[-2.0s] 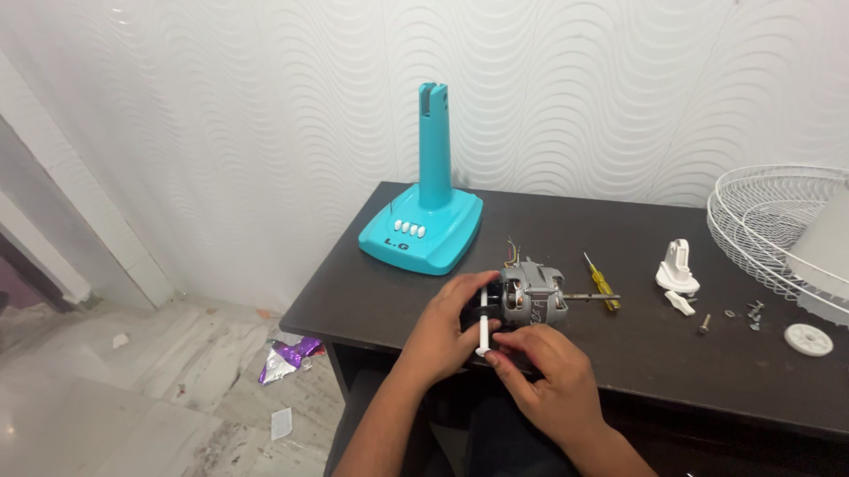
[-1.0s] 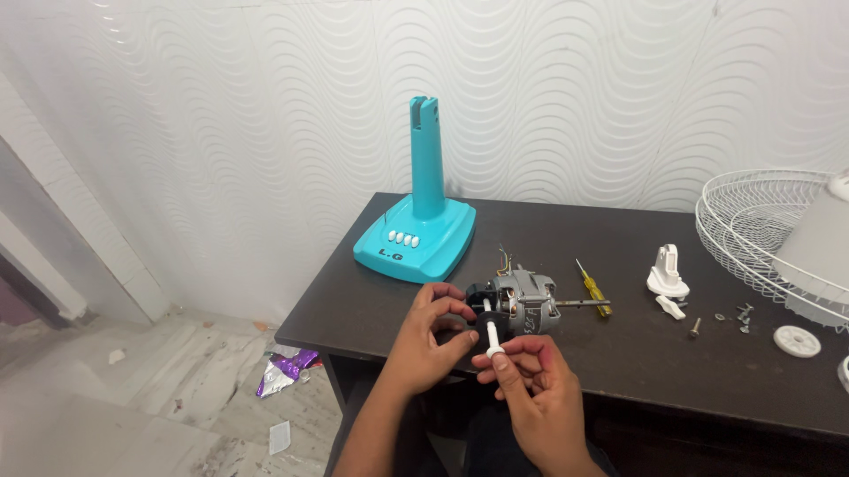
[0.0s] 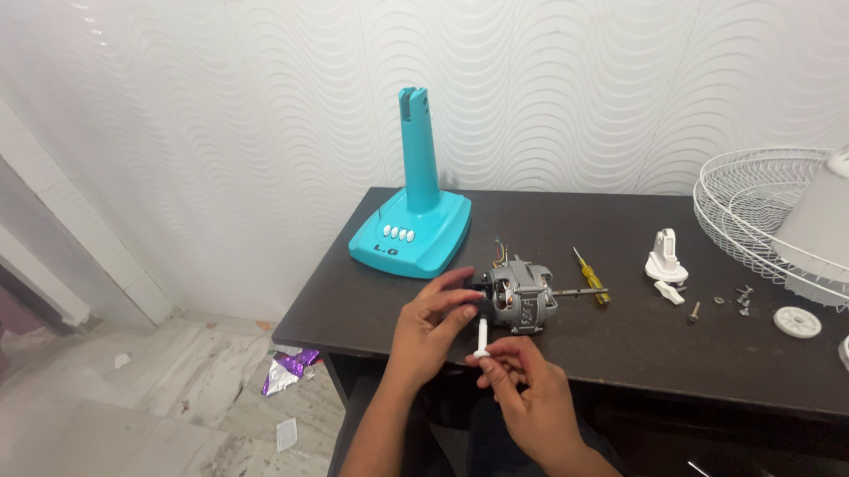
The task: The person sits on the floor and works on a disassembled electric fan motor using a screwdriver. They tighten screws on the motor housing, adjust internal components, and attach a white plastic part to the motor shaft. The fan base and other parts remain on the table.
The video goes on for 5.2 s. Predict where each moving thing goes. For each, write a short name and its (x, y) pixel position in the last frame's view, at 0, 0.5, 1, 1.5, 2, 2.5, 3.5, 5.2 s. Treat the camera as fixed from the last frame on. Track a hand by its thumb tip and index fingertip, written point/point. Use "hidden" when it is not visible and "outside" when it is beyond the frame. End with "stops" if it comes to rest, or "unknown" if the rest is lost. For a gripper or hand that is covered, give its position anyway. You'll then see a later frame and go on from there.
grey metal fan motor: (519, 295) (520, 295) (518, 296) (518, 296) (517, 295) (516, 291) (515, 290) (539, 302)
white oscillation knob with black gearbox cover: (483, 333) (481, 339) (480, 339) (481, 331) (481, 328) (479, 319) (482, 309) (509, 332)
left hand: (473, 313)/(479, 296) (466, 321)/(474, 304) (468, 322)/(475, 304) (457, 309)/(461, 313) (470, 328)/(469, 309) (466, 313)/(465, 312) (480, 319)/(471, 276) (500, 327)/(496, 290)
right hand: (485, 365)/(487, 356) (484, 367)/(485, 357) (488, 367)/(489, 360) (490, 360)/(489, 346) (493, 357)/(488, 341) (507, 329)/(517, 307) (497, 301)/(500, 270) (697, 158)/(760, 65)

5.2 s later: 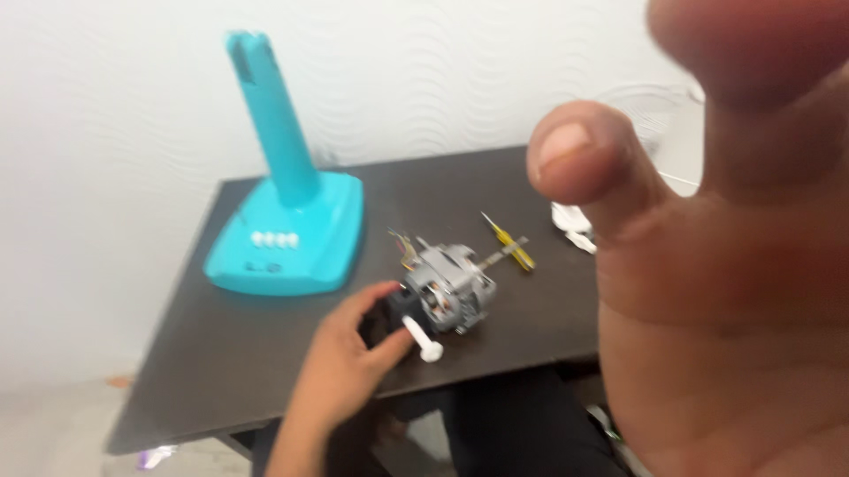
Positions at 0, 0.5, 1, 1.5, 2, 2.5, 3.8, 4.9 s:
grey metal fan motor: (444, 288) (424, 285) (421, 293) (429, 283) (408, 253) (407, 244) (412, 244) (415, 245)
white oscillation knob with black gearbox cover: (418, 334) (388, 335) (387, 336) (391, 327) (386, 292) (394, 283) (393, 278) (397, 276)
left hand: (407, 332)/(391, 286) (386, 333)/(367, 286) (385, 334)/(369, 289) (389, 330)/(375, 287) (384, 294)/(361, 254) (384, 285)/(355, 245) stops
right hand: (759, 49)/outside (798, 91)/outside (831, 234)/outside (608, 288)/(618, 279) (630, 258)/(638, 240) (632, 253)/(639, 226) (631, 249)/(633, 233) (628, 250)/(625, 238)

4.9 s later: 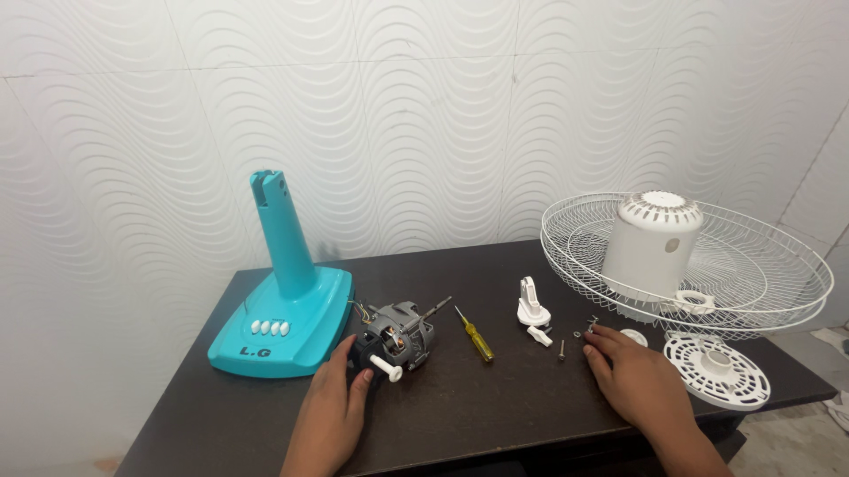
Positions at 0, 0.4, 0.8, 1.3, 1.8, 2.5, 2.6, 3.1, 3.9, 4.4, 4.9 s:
grey metal fan motor: (399, 337) (399, 334) (398, 334) (399, 335) (389, 332) (386, 334) (387, 333) (389, 333) (377, 324) stops
small metal screw: hidden hidden hidden hidden hidden hidden (575, 352) (390, 284) (373, 346) stops
right hand: (589, 348)/(589, 336) (588, 346)/(585, 332) (585, 347)/(583, 333) (592, 345)/(591, 329) (606, 337)/(610, 327) (611, 342)/(616, 333) (592, 349)/(592, 342) (393, 294)/(396, 283) (378, 352)/(377, 339) (378, 352)/(380, 338) (377, 355)/(384, 338)

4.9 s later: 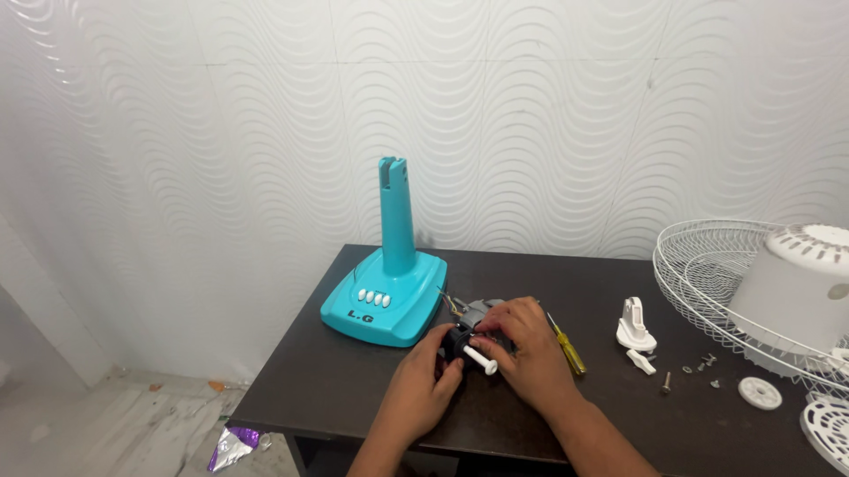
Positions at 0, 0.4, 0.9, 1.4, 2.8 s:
right hand: (476, 344)/(484, 330) (476, 345)/(484, 332) (474, 348)/(482, 336) (473, 345)/(480, 335) (564, 314)/(561, 308)

